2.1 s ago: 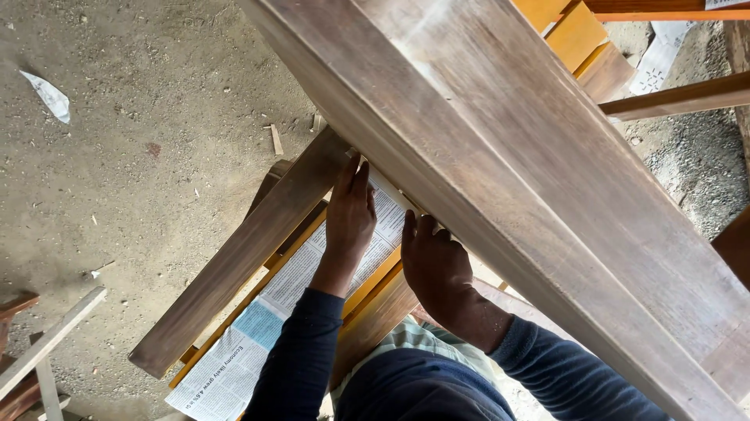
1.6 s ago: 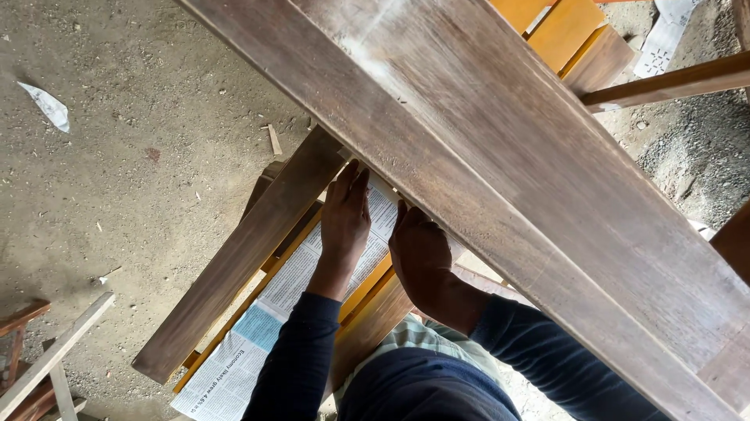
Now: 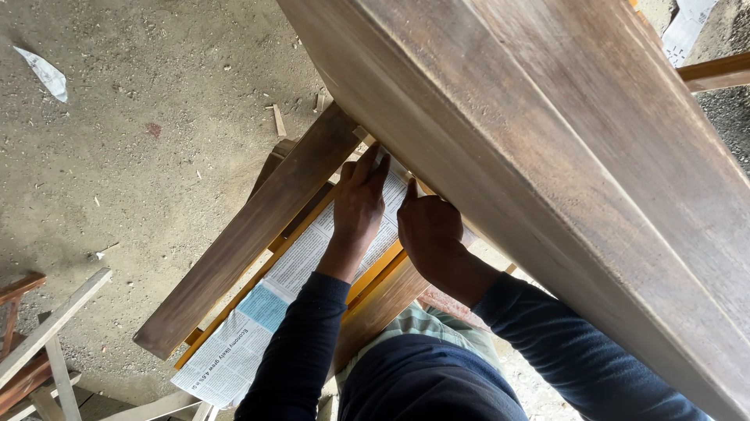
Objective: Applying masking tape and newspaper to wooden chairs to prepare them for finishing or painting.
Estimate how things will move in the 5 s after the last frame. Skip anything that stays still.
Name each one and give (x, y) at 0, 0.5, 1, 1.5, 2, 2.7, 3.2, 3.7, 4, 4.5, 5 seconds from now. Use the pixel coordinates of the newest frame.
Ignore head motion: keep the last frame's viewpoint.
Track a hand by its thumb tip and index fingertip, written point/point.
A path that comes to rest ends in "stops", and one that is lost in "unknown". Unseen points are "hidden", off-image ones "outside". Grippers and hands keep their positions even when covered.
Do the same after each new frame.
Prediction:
left hand: (377, 175)/(383, 150) (378, 176)/(392, 155) (401, 186)/(405, 171) (417, 203)/(402, 171) (418, 207)/(404, 169) (422, 205)/(404, 171) (424, 206)/(404, 171) (424, 207)/(405, 172) (422, 212)/(417, 192) (429, 217)/(435, 199) (428, 225)/(436, 204)
right hand: (415, 218)/(413, 177) (411, 216)/(414, 176) (418, 220)/(418, 177) (454, 253)/(438, 211) (460, 253)/(452, 220) (460, 248)/(441, 209) (449, 250)/(444, 206) (449, 248)/(445, 207) (447, 246)/(445, 205) (450, 249)/(446, 202) (461, 255)/(451, 222)

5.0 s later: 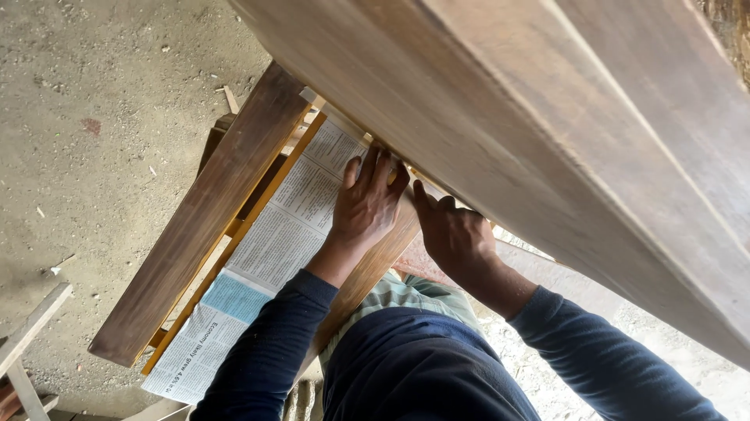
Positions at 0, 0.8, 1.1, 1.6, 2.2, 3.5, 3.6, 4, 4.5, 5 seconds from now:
roll of masking tape: hidden hidden hidden hidden (435, 238) hidden hidden hidden hidden outside
left hand: (394, 187)/(400, 164) (392, 192)/(418, 167) (404, 196)/(421, 165) (401, 196)/(416, 166) (405, 207)/(415, 166) (358, 193)/(293, 167) (341, 215)/(275, 196) (255, 307)/(184, 318) (201, 344)/(147, 354) outside
right hand: (430, 213)/(417, 180) (419, 203)/(424, 172) (419, 198)/(418, 181) (424, 212)/(420, 171) (417, 259)/(397, 228) (518, 292)/(525, 257) (520, 287)/(527, 253) (523, 261)/(523, 230) (446, 310)/(445, 278) outside

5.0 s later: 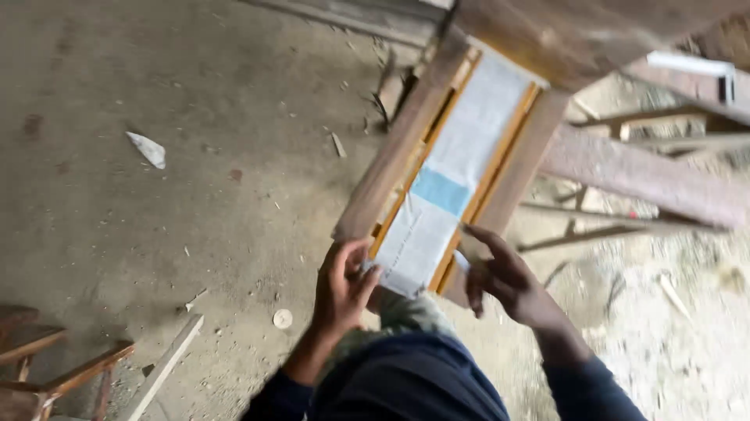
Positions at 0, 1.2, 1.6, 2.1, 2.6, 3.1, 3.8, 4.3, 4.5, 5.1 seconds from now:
roll of masking tape: (462, 262) (256, 113) (201, 61) (157, 62) (163, 71) (213, 69) (478, 117) (461, 128) (472, 114) (473, 94)
left hand: (378, 267)/(361, 240) (280, 57)/(286, 67) (221, 25)/(223, 33) (191, 22)/(193, 23) (192, 8)/(196, 3) (249, 21)/(267, 26) (432, 144)/(459, 122) (438, 150)/(447, 142) (465, 130)/(470, 120) (473, 99)/(478, 85)
right hand: (479, 275)/(469, 228) (276, 142)/(321, 102) (218, 73)/(292, 50) (207, 55)/(210, 49) (231, 48)/(243, 46) (268, 61)/(280, 47) (552, 94)/(570, 80) (504, 92)/(509, 91) (501, 75)/(502, 76) (494, 59)/(496, 59)

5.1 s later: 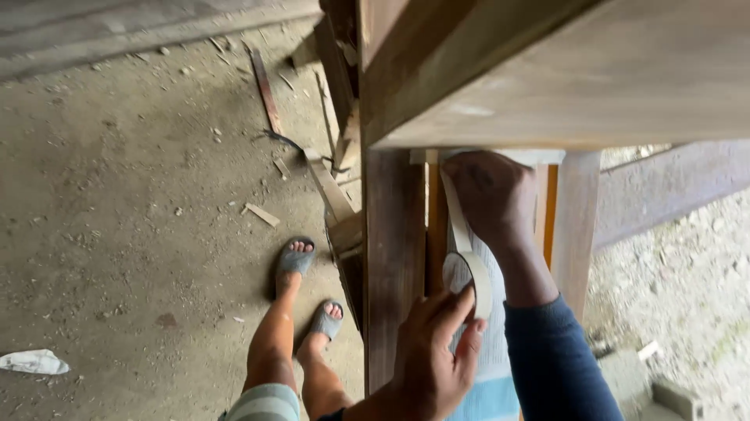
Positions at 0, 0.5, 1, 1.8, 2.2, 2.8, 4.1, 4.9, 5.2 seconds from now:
roll of masking tape: (466, 285) (462, 282) (462, 281) (470, 289) (472, 289) (483, 322) hidden hidden hidden
left hand: (480, 320)/(474, 283) (474, 317)/(468, 279) (475, 314)/(470, 275) (480, 322)/(468, 288) (448, 262)/(455, 245) (418, 194)/(449, 169) (442, 209)/(442, 177) (446, 222)/(443, 174) (440, 263)/(447, 170)
right hand: (453, 163)/(456, 160) (449, 161)/(453, 155) (449, 158)/(451, 154) (544, 245)/(516, 227) (465, 324)/(479, 304) (473, 335)/(509, 298) (438, 360)/(434, 325) (431, 356)/(434, 329) (436, 354)/(435, 329)

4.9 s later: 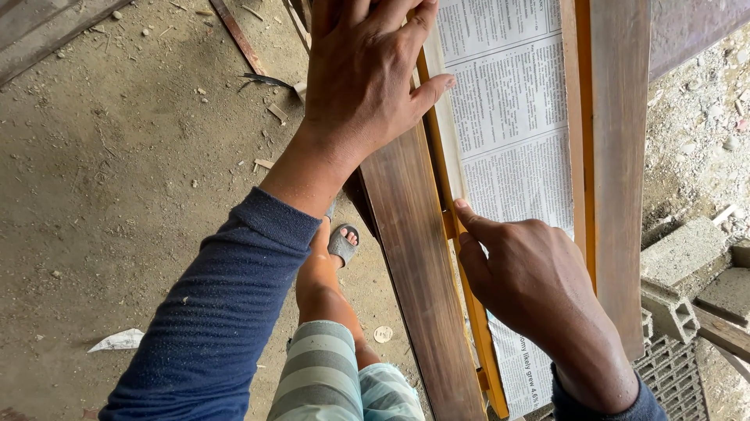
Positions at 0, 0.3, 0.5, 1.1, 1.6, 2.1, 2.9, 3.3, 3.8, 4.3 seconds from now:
left hand: (442, 75)/(421, 1) (447, 132)/outside (455, 175)/(427, 30) (465, 185)/(428, 48) (464, 187)/(434, 51) (465, 188)/(438, 63) (481, 228)/(447, 101) (487, 238)/(513, 198) (490, 263)/(483, 269) (487, 263)/(487, 272)
right hand: (456, 238)/(456, 212) (459, 231)/(456, 209) (466, 232)/(461, 219) (476, 296)/(481, 249) (476, 308)/(474, 261) (475, 304)/(473, 259) (471, 299)/(469, 262) (498, 360)/(535, 300) (497, 389)/(507, 342) (488, 386)/(490, 332)

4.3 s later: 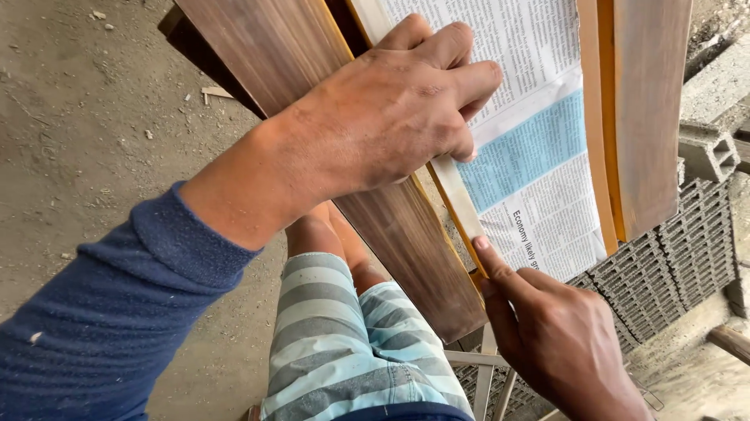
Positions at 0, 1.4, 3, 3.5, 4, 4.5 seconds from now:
roll of masking tape: hidden hidden (587, 183) (583, 199) (573, 195) hidden
left hand: (453, 144)/(458, 157) (490, 172)/(470, 168) (435, 160)/(451, 175) (443, 169)/(438, 170) (453, 168)/(443, 162) (432, 163)/(428, 180)
right hand: (480, 290)/(477, 230) (485, 264)/(482, 225) (613, 170)/(620, 154) (452, 179)/(464, 182) (471, 173)/(470, 180) (557, 168)/(551, 178)

